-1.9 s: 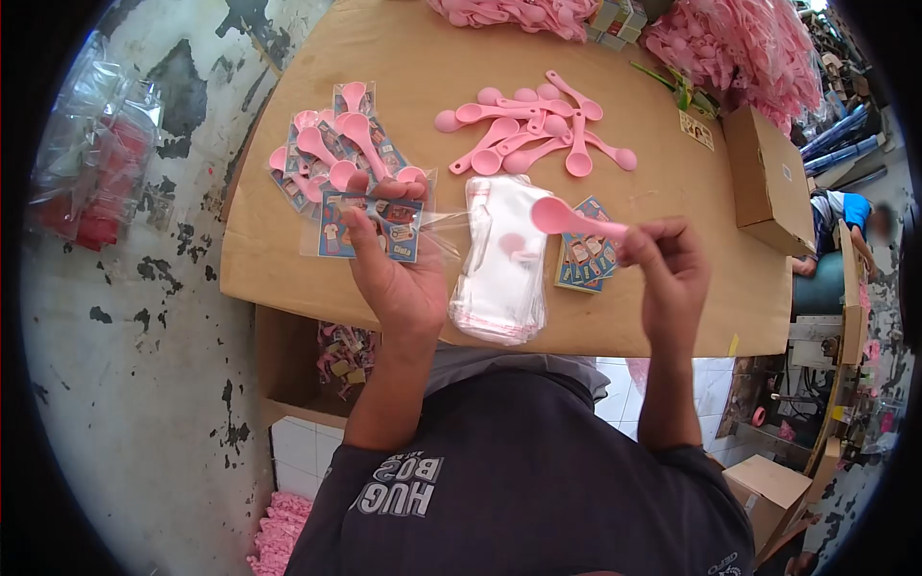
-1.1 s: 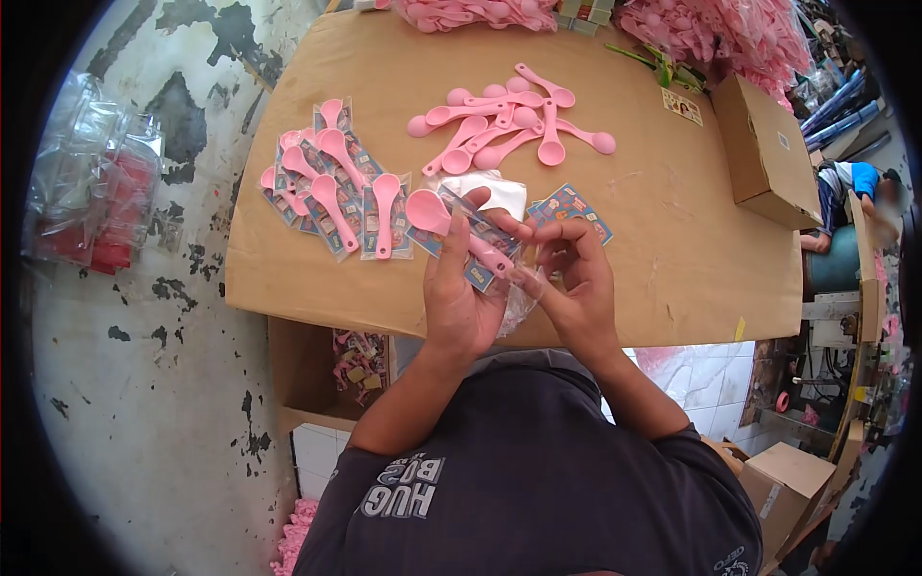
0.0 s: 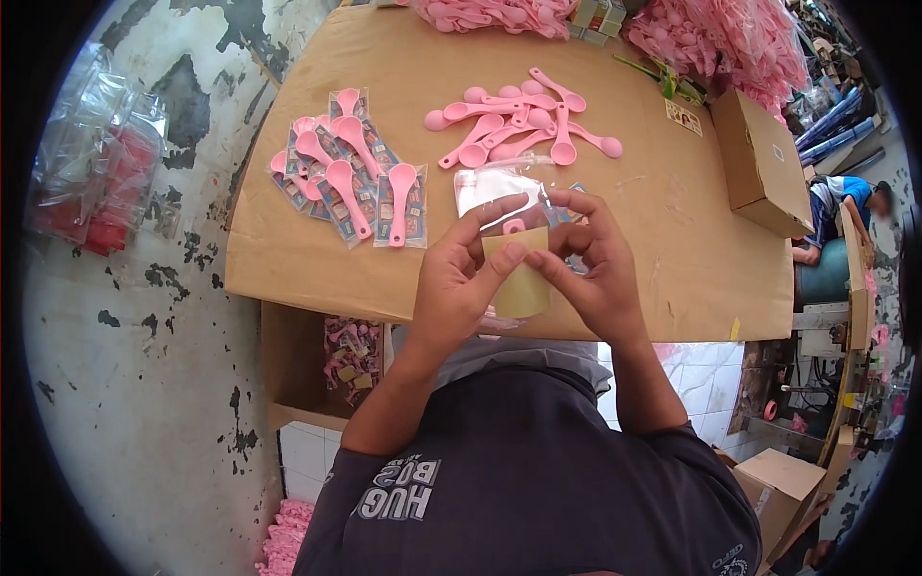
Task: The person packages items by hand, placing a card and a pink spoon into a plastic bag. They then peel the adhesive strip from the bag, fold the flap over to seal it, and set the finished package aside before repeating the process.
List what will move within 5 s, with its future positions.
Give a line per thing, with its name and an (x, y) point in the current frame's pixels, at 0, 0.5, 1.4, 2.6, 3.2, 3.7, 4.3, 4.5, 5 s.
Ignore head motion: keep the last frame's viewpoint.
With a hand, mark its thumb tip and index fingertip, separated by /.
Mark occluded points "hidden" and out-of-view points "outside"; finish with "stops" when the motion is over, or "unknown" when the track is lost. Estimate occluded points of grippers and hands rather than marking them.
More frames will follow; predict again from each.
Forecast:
pink plastic spoon: (513, 230) (538, 257) (520, 264) (516, 231) (521, 234) (528, 238) (404, 180) (378, 177) (355, 177)
clear bag with blue card: (517, 271) (536, 290) (514, 299) (521, 262) (531, 271) (546, 265) (409, 189) (381, 183) (359, 182)
left hand: (523, 244)/(520, 192) (542, 265)/(528, 190) (524, 267)/(515, 206) (519, 234)/(519, 212) (492, 243)/(501, 239) (524, 250)/(511, 223) (374, 210)/(398, 172) (344, 213)/(359, 178) (390, 210)/(381, 201)
right hand: (532, 253)/(546, 200) (557, 209)/(559, 187) (544, 218)/(543, 199) (558, 225)/(547, 216) (571, 228)/(560, 234) (567, 238)/(581, 219) (571, 243)/(584, 207) (604, 224)/(603, 219) (593, 227)/(612, 206)

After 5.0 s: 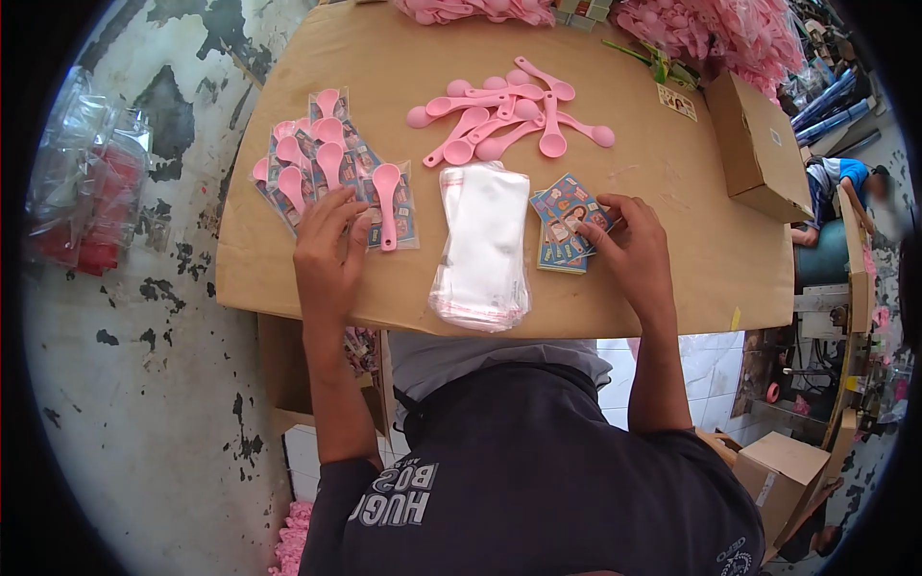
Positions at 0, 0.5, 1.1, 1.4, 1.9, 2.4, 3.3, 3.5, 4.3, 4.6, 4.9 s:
pink plastic spoon: (586, 128) (586, 128) (586, 128) (586, 128) (586, 128) (586, 128) (586, 128) (586, 128) (586, 128) (586, 128) (565, 116)
blue illustrated card: (579, 216) (615, 189) (495, 240) (519, 216) (529, 228) (526, 238) (456, 264) (466, 264) (459, 223) (357, 220) (382, 241)
clear plastic bag: (483, 242) (484, 243) (392, 239) (389, 223) (437, 212) (465, 224) (461, 257) (470, 258) (469, 232) (371, 227) (395, 249)
left hand: (373, 216)/(363, 206) (461, 244)/(442, 250) (399, 219)/(400, 219) (390, 212)/(388, 197) (447, 208)/(444, 196) (474, 215)/(468, 197) (429, 213)/(416, 150) (424, 212)/(414, 150) (464, 201)/(460, 150) (346, 195)/(359, 162) (365, 220)/(387, 183)
right hand: (586, 221)/(605, 199) (618, 199)/(615, 206) (516, 244)/(507, 251) (543, 232)/(532, 224) (544, 235)/(532, 237) (557, 237)/(554, 228) (491, 254)/(493, 242) (492, 266)/(501, 248) (510, 253)/(545, 209) (572, 188)/(572, 172) (565, 116)/(558, 95)

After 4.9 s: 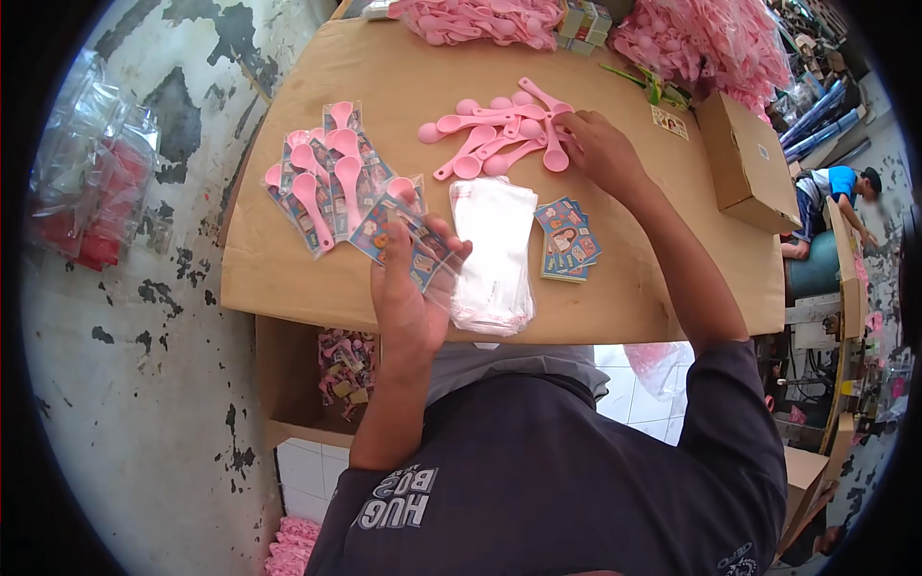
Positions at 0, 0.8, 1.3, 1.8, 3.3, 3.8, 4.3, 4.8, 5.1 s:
pink plastic spoon: (566, 135) (550, 245) (480, 254) (460, 236) (524, 244) (544, 267) (526, 254) (536, 244) (535, 254)
blue illustrated card: (403, 242) (369, 227) (426, 226) (467, 244) (522, 282) (531, 296) (525, 292) (539, 277) (546, 291)
clear plastic bag: (413, 251) (389, 231) (442, 237) (471, 250) (522, 274) (533, 282) (525, 288) (539, 275) (546, 286)
left hand: (387, 222)/(406, 190) (337, 214)/(360, 174) (404, 206)/(434, 174) (452, 218)/(492, 197) (533, 251)/(521, 200) (550, 275)/(541, 204) (536, 259)/(528, 238) (530, 249)/(533, 225) (516, 259)/(525, 246)
right hand: (566, 136)/(560, 116) (600, 232)/(602, 223) (546, 272)/(537, 248) (511, 271)/(534, 260) (563, 235)/(583, 190) (559, 218)/(561, 198) (665, 194)/(670, 186) (574, 242)/(564, 236) (584, 243)/(572, 247)

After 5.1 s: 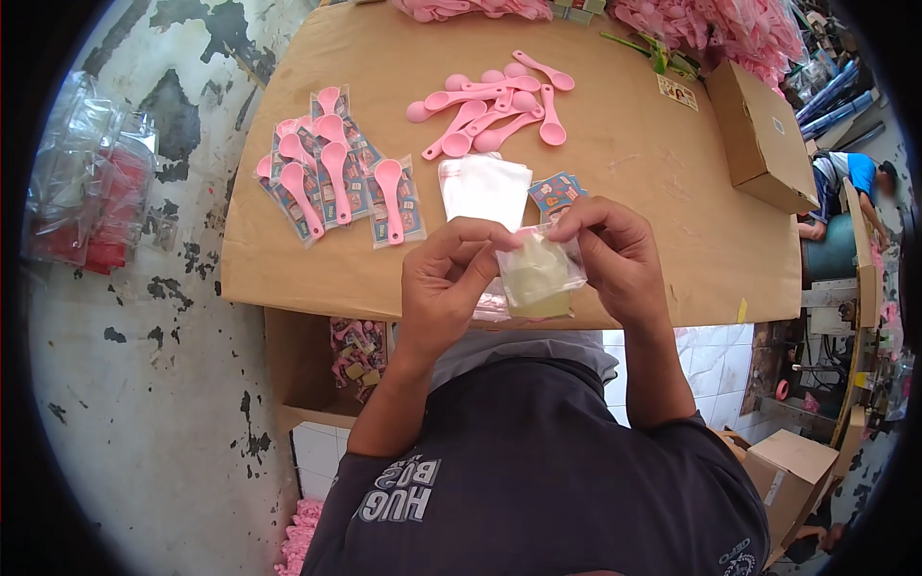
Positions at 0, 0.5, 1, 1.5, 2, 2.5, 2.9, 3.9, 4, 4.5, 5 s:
pink plastic spoon: (524, 235) (512, 236) (421, 204) (382, 187) stops
blue illustrated card: (537, 275) (526, 275) (418, 210) (390, 193) (389, 185) stops
clear plastic bag: (537, 269) (526, 271) (422, 202) (388, 191) (387, 183) stops
blue illustrated card: (558, 196) (558, 196) (558, 196) (558, 196) (558, 196) (558, 196) (566, 205) (510, 231) (510, 241) (508, 252) (495, 221)
clear plastic bag: hidden hidden hidden (481, 236) (481, 236) (481, 236) (466, 214) (388, 226) (403, 218) (458, 214) (492, 225)
left hand: (497, 243)/(507, 228) (502, 254)/(497, 222) (412, 214)/(414, 179) (354, 224)/(369, 180) (392, 222)/(405, 195) (472, 242)/(438, 242) (450, 227)/(439, 223) (378, 214)/(380, 197) (396, 216)/(396, 198) (464, 206)/(465, 184) (510, 226)/(511, 199)
right hand: (574, 223)/(560, 228) (542, 242)/(546, 209) (559, 233)/(571, 197) (815, 518)/(794, 538) outside (693, 341)/(680, 291) (565, 210)/(590, 208) (528, 237)/(525, 233) (528, 243)/(526, 238) (524, 258)/(518, 250) (539, 235)/(540, 222)

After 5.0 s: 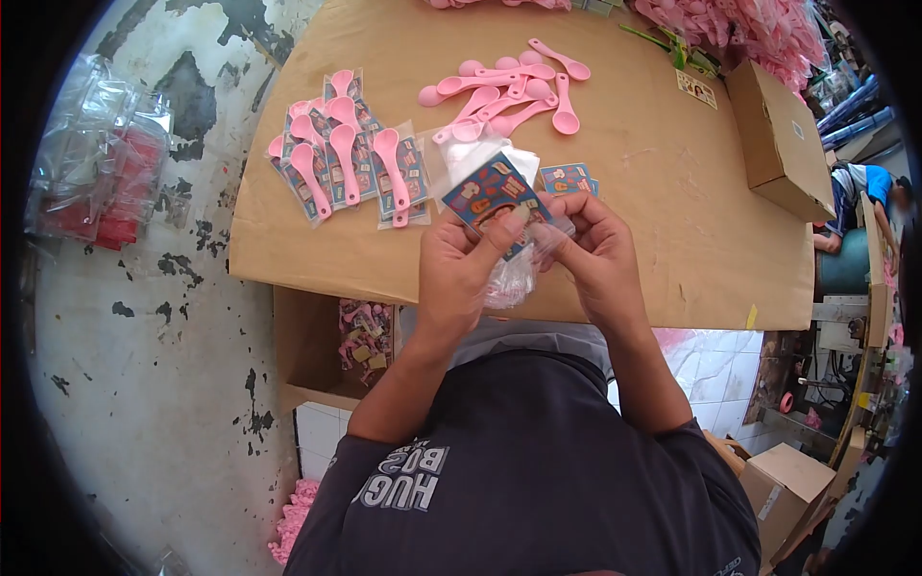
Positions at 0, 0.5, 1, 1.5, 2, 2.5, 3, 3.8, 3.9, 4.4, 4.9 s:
pink plastic spoon: (565, 107) (565, 107) (565, 107) (565, 107) (565, 107) (557, 109) (595, 120) (525, 261) (510, 246) (488, 221) (547, 279)
blue illustrated card: (498, 206) (475, 231) (500, 237) (493, 213) (393, 210) (380, 243) (403, 231) (525, 258) (528, 264) (500, 238) (555, 299)
clear plastic bag: (497, 210) (481, 230) (509, 239) (509, 226) (411, 223) (397, 253) (416, 241) (533, 268) (534, 271) (504, 256) (576, 298)
left hand: (514, 212)/(517, 185) (462, 192)/(438, 129) (473, 191)/(460, 124) (508, 203)/(513, 137) (377, 177)/(395, 147) (360, 214)/(383, 182) (384, 202)/(401, 165) (473, 222)/(506, 176) (486, 225)/(517, 182) (479, 203)/(514, 174) (460, 220)/(512, 194)
right hand: (544, 222)/(546, 210) (510, 235)/(510, 231) (526, 242)/(528, 242) (518, 232)/(545, 210) (532, 253)/(532, 243) (585, 102)/(573, 96) (614, 149)/(618, 139) (584, 302)/(587, 284) (567, 289)/(585, 271) (589, 326)/(593, 312) (555, 292)/(546, 252)

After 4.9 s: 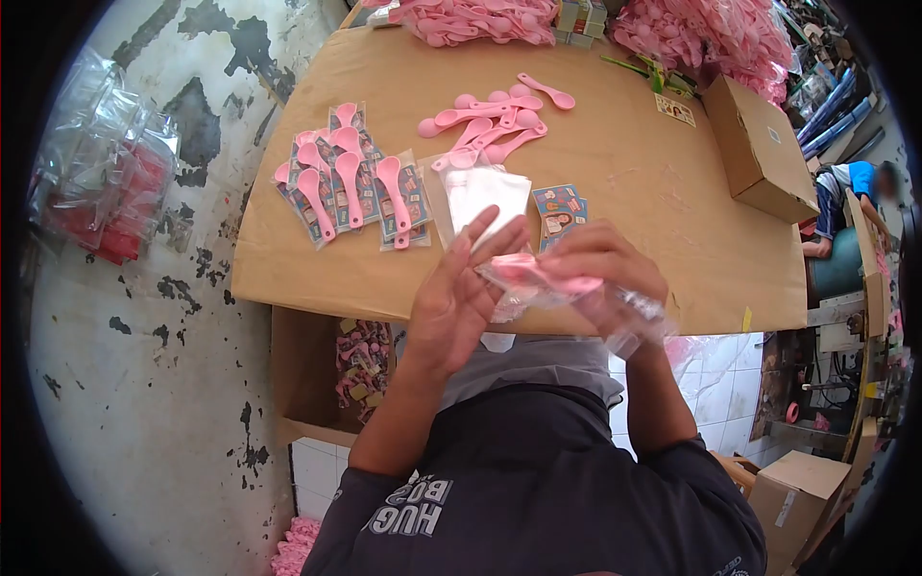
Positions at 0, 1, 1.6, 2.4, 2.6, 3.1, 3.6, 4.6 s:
pink plastic spoon: (545, 278) (554, 285) (507, 264) (539, 267) (523, 266) (512, 266) (492, 259) (371, 184)
blue illustrated card: (553, 288) (536, 317) (503, 298) (542, 305) (526, 301) (506, 299) (501, 272) (376, 192)
clear plastic bag: (573, 294) (539, 304) (503, 292) (542, 301) (526, 298) (506, 295) (499, 271) (375, 188)
clear plastic bag: hidden hidden hidden hidden hidden (485, 225) (485, 225) (478, 242)
left hand: (461, 230)/(508, 210) (547, 296)/(535, 222) (496, 265)/(500, 245) (499, 288)/(512, 277) (503, 283)/(495, 274) (484, 282)/(466, 242) (480, 278)/(479, 245) (454, 224)/(440, 224)
right hand: (552, 291)/(542, 248) (562, 231)/(564, 208) (609, 247)/(601, 242) (575, 261)/(568, 270) (563, 265)/(564, 267) (530, 269)/(532, 267) (539, 274)/(551, 264) (579, 212)/(600, 225)

